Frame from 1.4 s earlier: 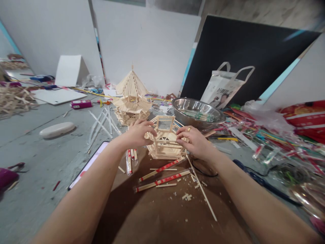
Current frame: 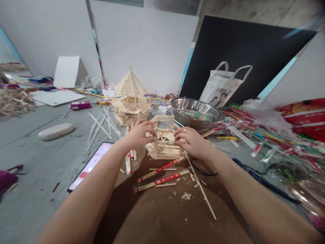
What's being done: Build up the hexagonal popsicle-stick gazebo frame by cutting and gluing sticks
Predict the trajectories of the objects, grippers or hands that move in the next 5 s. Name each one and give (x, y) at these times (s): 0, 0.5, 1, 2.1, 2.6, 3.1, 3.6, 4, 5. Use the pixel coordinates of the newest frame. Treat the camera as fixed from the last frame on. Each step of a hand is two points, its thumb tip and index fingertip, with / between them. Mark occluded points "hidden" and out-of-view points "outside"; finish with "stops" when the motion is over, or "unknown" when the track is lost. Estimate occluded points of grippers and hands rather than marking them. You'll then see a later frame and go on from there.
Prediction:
left hand: (158, 139)/(156, 138) (158, 139)/(157, 140) (158, 139)/(157, 140) (179, 150)/(179, 146) (178, 145)/(177, 146) (181, 145)/(176, 146) (181, 146)/(176, 147) (181, 145)/(176, 147) (151, 143)/(156, 135)
right hand: (175, 142)/(175, 143) (176, 141)/(175, 143) (186, 142)/(183, 143) (184, 149)/(182, 144) (183, 149)/(182, 145) (184, 148)/(182, 145) (183, 149)/(182, 145) (183, 149)/(182, 146) (170, 145)/(171, 143)

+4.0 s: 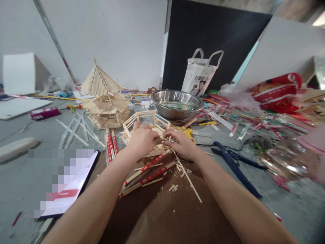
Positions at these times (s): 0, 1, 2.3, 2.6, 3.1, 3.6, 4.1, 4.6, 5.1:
left hand: (162, 139)/(158, 141) (129, 142)/(135, 133) (134, 142)/(137, 142) (133, 143)/(136, 143) (134, 142)/(137, 142) stops
right hand: (165, 142)/(163, 140) (150, 141)/(151, 139) (150, 139)/(152, 140) (148, 140)/(149, 137) (140, 140)/(142, 141) (140, 140)/(142, 140) (140, 140)/(143, 143) stops

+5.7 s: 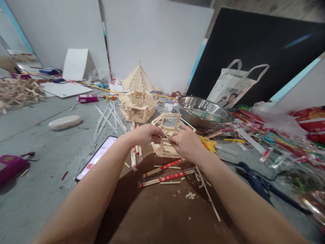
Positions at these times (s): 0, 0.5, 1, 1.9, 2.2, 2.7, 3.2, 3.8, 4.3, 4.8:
short wooden stick: (166, 139) (166, 139) (171, 131) (183, 165) (173, 168) (168, 174) (165, 167) (159, 148) stops
dark blue cutting pliers: (261, 184) (261, 184) (261, 184) (261, 184) (261, 184) (265, 184) (269, 185) (188, 153) (186, 152) (184, 150)
left hand: (158, 141)/(163, 140) (159, 141)/(163, 140) (159, 142)/(164, 138) (183, 181)/(178, 176) (175, 177)/(163, 188) (166, 178)/(164, 183) (162, 170)/(166, 168) (162, 171)/(167, 166) (162, 167)/(166, 163) (162, 165)/(165, 165)
right hand: (171, 141)/(171, 144) (169, 140)/(171, 143) (179, 135)/(175, 133) (186, 163)/(183, 166) (212, 151)/(204, 149) unknown

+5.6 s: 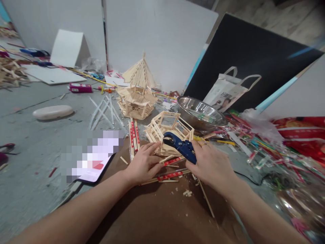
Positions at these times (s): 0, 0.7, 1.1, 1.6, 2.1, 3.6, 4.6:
short wooden stick: (158, 148) (157, 148) (160, 148) (180, 159) (179, 142) (172, 139) (173, 140)
dark blue cutting pliers: (187, 150) (211, 155) (237, 171) (234, 171) stops
left hand: (162, 164)/(163, 165) (161, 163)/(163, 164) (162, 156)/(165, 159) (175, 165)/(163, 172) (175, 142)/(166, 144) (163, 140)/(165, 138) (167, 139)/(167, 140)
right hand: (191, 157)/(193, 145) (209, 161)/(209, 143) (232, 173)/(239, 169) (207, 161)/(199, 149) (185, 148)/(181, 147) (183, 141)/(179, 141) (180, 142)/(176, 141)

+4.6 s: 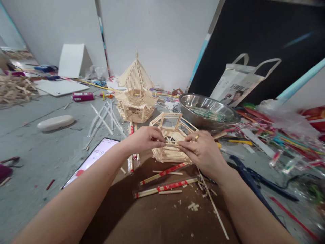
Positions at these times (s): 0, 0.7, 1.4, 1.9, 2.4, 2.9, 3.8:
short wooden stick: (172, 145) (170, 144) (167, 144) (167, 144) (167, 143) (167, 143) (169, 135)
left hand: (165, 145)/(166, 146) (165, 144)/(165, 146) (165, 145)/(165, 146) (164, 146)/(162, 144) (164, 145)/(161, 144) (164, 146)/(163, 143) (160, 140)/(166, 139)
right hand: (180, 147)/(176, 145) (174, 147)/(173, 139) (170, 145)/(170, 145) (170, 145)/(170, 145) (170, 144)/(169, 145) (171, 144)/(169, 145) (175, 139)/(173, 139)

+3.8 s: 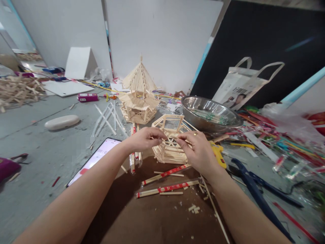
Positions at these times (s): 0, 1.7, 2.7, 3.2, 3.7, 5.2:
short wooden stick: (171, 137) (161, 151) (165, 152) stops
dark blue cutting pliers: (253, 180) (262, 193) (201, 161) (197, 159) (198, 160) (199, 163)
left hand: (162, 141)/(168, 140) (165, 152)/(163, 154) (167, 154)/(164, 159) stops
right hand: (177, 140)/(175, 140) (261, 197)/(265, 183) (211, 172)/(208, 151) (207, 173)/(205, 150) (207, 172)/(206, 151) (207, 175)/(207, 152)

